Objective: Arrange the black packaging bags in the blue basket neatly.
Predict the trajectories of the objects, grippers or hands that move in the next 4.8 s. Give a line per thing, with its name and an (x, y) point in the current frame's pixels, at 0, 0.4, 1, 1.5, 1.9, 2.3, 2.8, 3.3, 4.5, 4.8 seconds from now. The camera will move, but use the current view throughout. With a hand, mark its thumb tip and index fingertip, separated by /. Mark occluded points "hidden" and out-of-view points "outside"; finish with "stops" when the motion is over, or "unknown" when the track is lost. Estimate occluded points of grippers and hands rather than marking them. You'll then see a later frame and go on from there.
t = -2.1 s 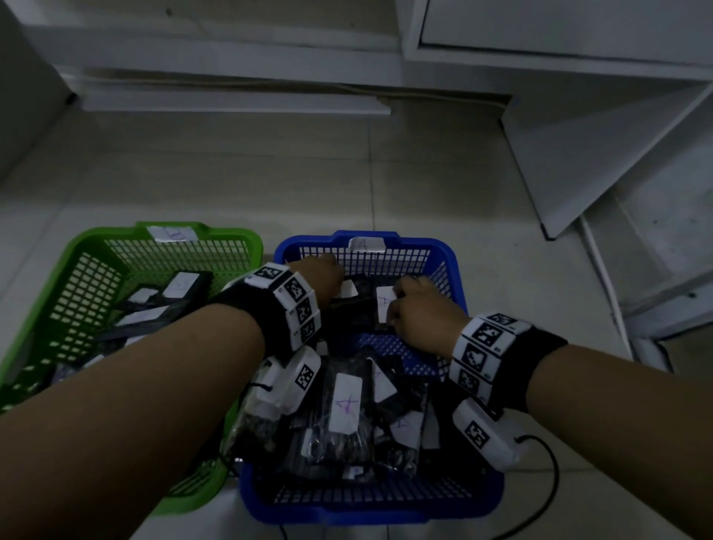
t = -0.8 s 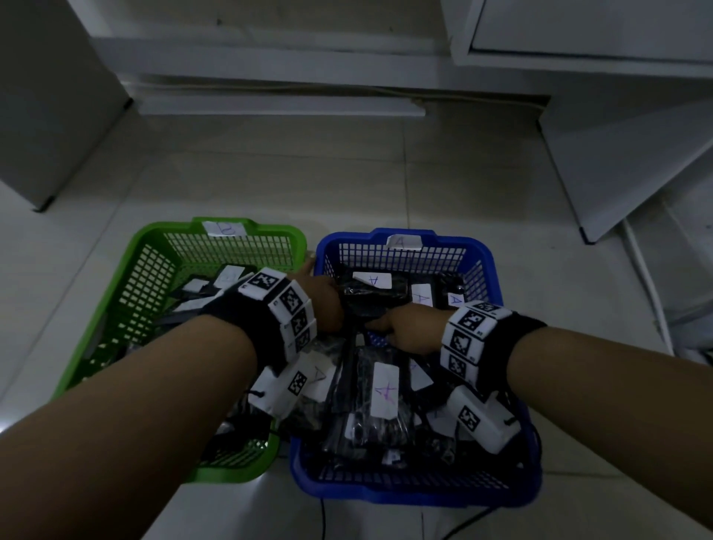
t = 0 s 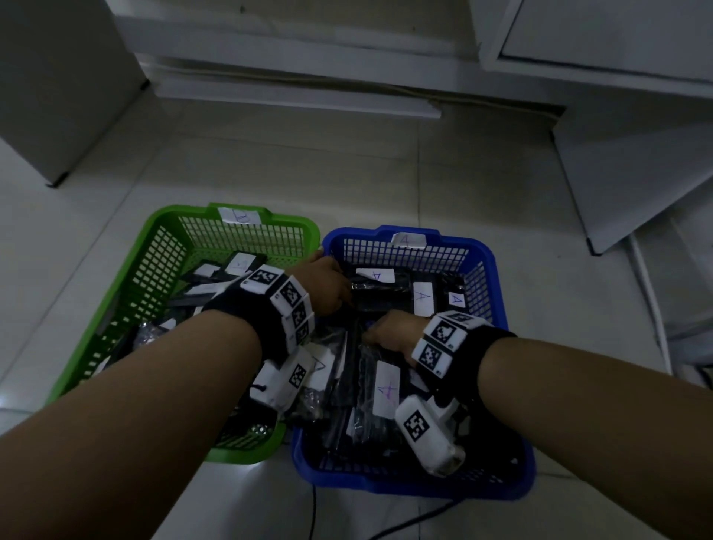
black packaging bag labeled A: (382, 396) (382, 396) (382, 396) (385, 399) (404, 384) (424, 310) (385, 312) (405, 307) (420, 325) (388, 326)
black packaging bag labeled A: hidden hidden hidden (375, 281) (384, 264) (388, 268) (379, 267) (379, 267) (383, 289) (385, 288)
black packaging bag labeled A: hidden (395, 296) (377, 272) hidden hidden hidden hidden hidden hidden hidden
left hand: (340, 300)/(352, 301) (362, 289)/(353, 286) (349, 336)/(361, 320) (358, 253)/(354, 238) (354, 256)/(358, 249) (356, 270)/(368, 263) (349, 345)/(352, 304) (355, 374)/(358, 311) (368, 290)/(378, 283) (371, 287)/(383, 264)
right hand: (358, 339)/(369, 340) (403, 290)/(401, 284) (404, 278)/(402, 287) (395, 371)/(398, 367) (421, 351)/(411, 347) (445, 309)/(446, 298) (416, 319)/(420, 310) (426, 318)/(426, 283) (443, 325)/(436, 307) (408, 334)/(403, 309)

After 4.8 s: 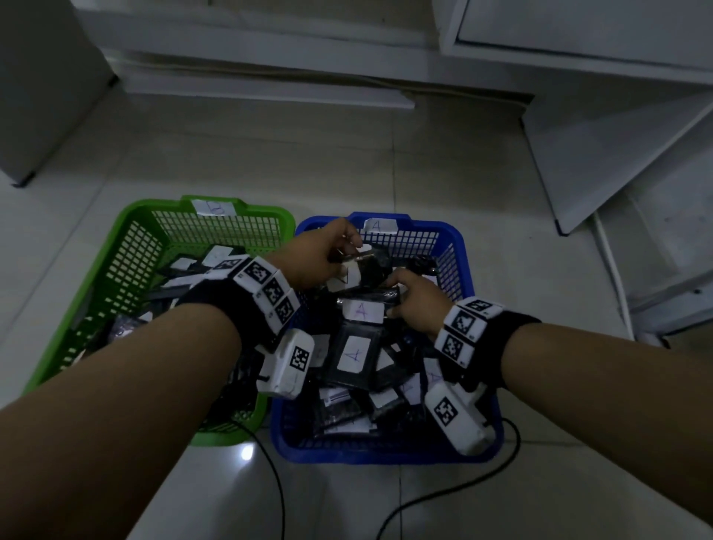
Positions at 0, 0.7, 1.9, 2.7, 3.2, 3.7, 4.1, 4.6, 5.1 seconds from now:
black packaging bag labeled A: (365, 308) (354, 313) hidden (366, 333) (366, 333) (366, 333) (366, 333) hidden hidden
black packaging bag labeled A: (354, 354) (354, 354) (346, 346) (341, 357) (364, 296) (411, 281) (365, 315) (369, 328) (356, 347)
black packaging bag labeled A: (360, 271) (358, 284) (360, 289) (360, 289) (360, 289) (360, 289) (360, 289) (360, 289) hidden
black packaging bag labeled A: hidden hidden (317, 363) (317, 363) (317, 363) (317, 363) (317, 363) (321, 362) (349, 301)
left hand: (346, 271)/(357, 248) (344, 279)/(355, 283) (343, 339)/(351, 312) (336, 351)/(352, 316) (353, 257)/(352, 255) (336, 267)/(345, 266) (336, 289)/(341, 283) (310, 355)/(334, 345) (335, 276)/(341, 267)
right hand: (385, 316)/(379, 292) (382, 333)/(375, 325) (393, 366)/(384, 327) (411, 288)/(411, 268) (392, 269)/(391, 277) (424, 289)/(414, 289) (386, 302)/(371, 289) (391, 311)/(382, 296) (398, 334)/(383, 326)

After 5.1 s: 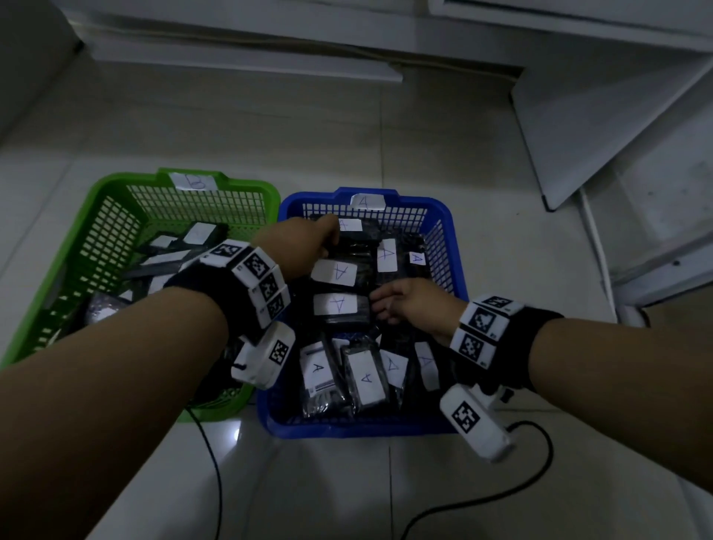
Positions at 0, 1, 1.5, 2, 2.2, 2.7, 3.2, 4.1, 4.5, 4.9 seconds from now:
black packaging bag labeled A: (394, 371) (394, 371) (394, 371) (391, 358) (391, 360) (355, 291) (334, 303) (336, 276) (335, 290) hidden
black packaging bag labeled A: (427, 366) (397, 313) (393, 300) (397, 308) (399, 311) (405, 322) (395, 312) (390, 323) (399, 337) (399, 337)
left hand: (322, 251)/(329, 242) (328, 314)/(348, 314) (337, 318)/(357, 312) (365, 333)/(374, 334) (366, 334)/(371, 329) (333, 255)/(334, 257) (322, 283)/(325, 276) (321, 280)/(326, 244) (332, 287)/(320, 259) (378, 349)/(397, 335)
right hand: (388, 309)/(372, 302) (400, 288)/(398, 282) (406, 303)/(389, 289) (410, 331)/(397, 306) (414, 373)/(401, 322) (397, 294)/(380, 281) (402, 311)/(395, 287) (398, 329)/(395, 292) (415, 348)/(419, 311) (431, 388)/(409, 329)

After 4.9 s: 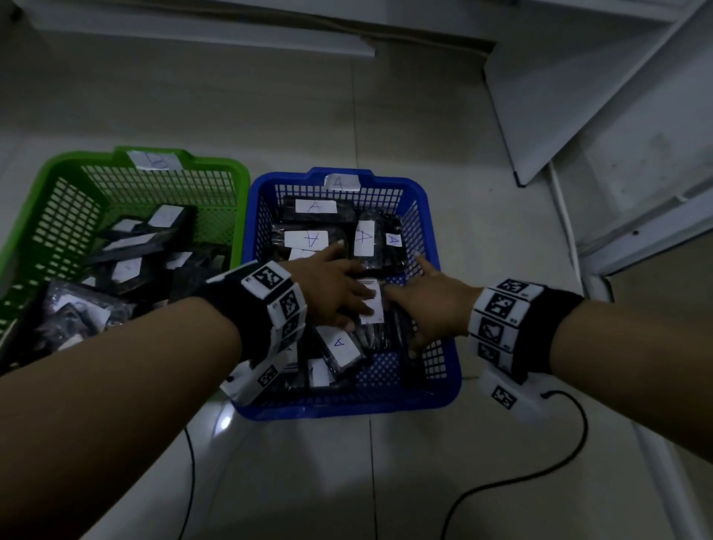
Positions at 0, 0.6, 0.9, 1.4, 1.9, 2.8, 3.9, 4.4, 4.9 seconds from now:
black packaging bag labeled A: (340, 345) (340, 345) (340, 345) (340, 345) (340, 345) (340, 345) (331, 332) (377, 294) (400, 295)
black packaging bag labeled A: (290, 365) (290, 365) (290, 365) (290, 365) (290, 365) (290, 365) (277, 353) (277, 349) (324, 273)
black packaging bag labeled A: (410, 351) (404, 304) (400, 299) (401, 298) (403, 327) (398, 320) (398, 292) hidden hidden
left hand: (355, 324)/(374, 311) (340, 322)/(364, 310) (336, 322)/(361, 312) (334, 320)/(356, 313) (335, 322)/(352, 314) (330, 320)/(352, 309) (277, 335)/(312, 324) (282, 335)/(304, 323) (329, 270)/(315, 266)
right hand: (408, 360)/(385, 305) (401, 275)/(385, 264) (391, 274)/(381, 258) (397, 267)/(388, 251) (398, 326)/(393, 289) (415, 330)/(402, 310) (324, 360)/(346, 318) (386, 293)/(404, 293) (409, 278)/(400, 280)

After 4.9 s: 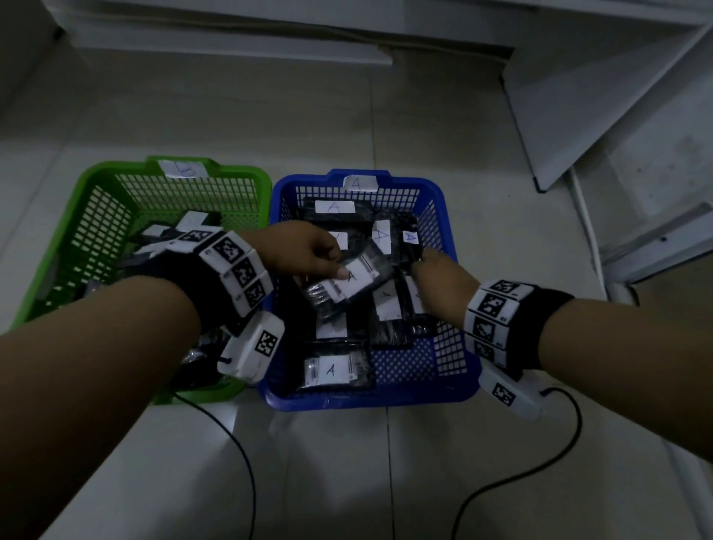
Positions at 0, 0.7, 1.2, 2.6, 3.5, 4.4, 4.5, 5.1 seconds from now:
black packaging bag labeled A: (350, 278) (388, 302) hidden (377, 299) (404, 359) (398, 362) stops
black packaging bag labeled A: (330, 267) (329, 267) (329, 269) (338, 282) (335, 286) (334, 296) (334, 294) (327, 299)
left hand: (349, 275)/(335, 271) (312, 297)/(323, 247) (314, 296)/(320, 251) (311, 338)/(333, 298) (309, 312)/(328, 273) (317, 320)/(338, 274) (324, 306)/(335, 269) (310, 255)/(323, 241)
right hand: (427, 284)/(418, 285) (388, 293)/(401, 295) (359, 347)/(335, 343) (371, 339)/(383, 265) (413, 343)/(395, 331) (408, 312)/(398, 291) (401, 298)/(392, 279) (346, 204)/(355, 202)

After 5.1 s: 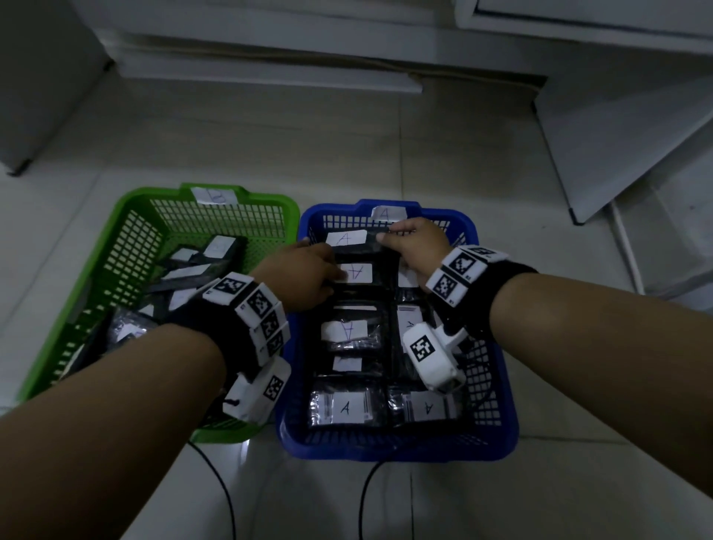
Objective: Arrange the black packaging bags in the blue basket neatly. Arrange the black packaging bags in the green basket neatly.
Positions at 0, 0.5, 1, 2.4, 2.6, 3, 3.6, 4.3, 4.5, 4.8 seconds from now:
black packaging bag labeled A: (352, 241) (415, 289) (409, 338) hidden hidden hidden hidden hidden hidden hidden
black packaging bag labeled B: (221, 248) (221, 248) (221, 248) (221, 248) (221, 248) (216, 245) (213, 248) (184, 239) (189, 234) (191, 238)
black packaging bag labeled B: (186, 275) (186, 275) (186, 275) (186, 275) (186, 275) (186, 275) (186, 275) (166, 269) (175, 260) (216, 230)
left hand: (335, 287)/(349, 272) (343, 285)/(351, 284) (347, 335)/(363, 308) (164, 293)/(191, 254) (169, 289)/(190, 256) (169, 270)/(192, 239) (142, 246)/(151, 249) (143, 265)/(166, 255) (147, 260)/(167, 255) (152, 255)/(169, 251)
right hand: (374, 236)/(384, 234) (427, 262)/(413, 244) (402, 346)/(391, 306) (212, 264)/(219, 250) (210, 251)/(217, 251) (214, 257)/(224, 246) (224, 236)/(206, 226) (188, 263)/(216, 249) (193, 262)/(213, 244) (249, 224)/(246, 216)

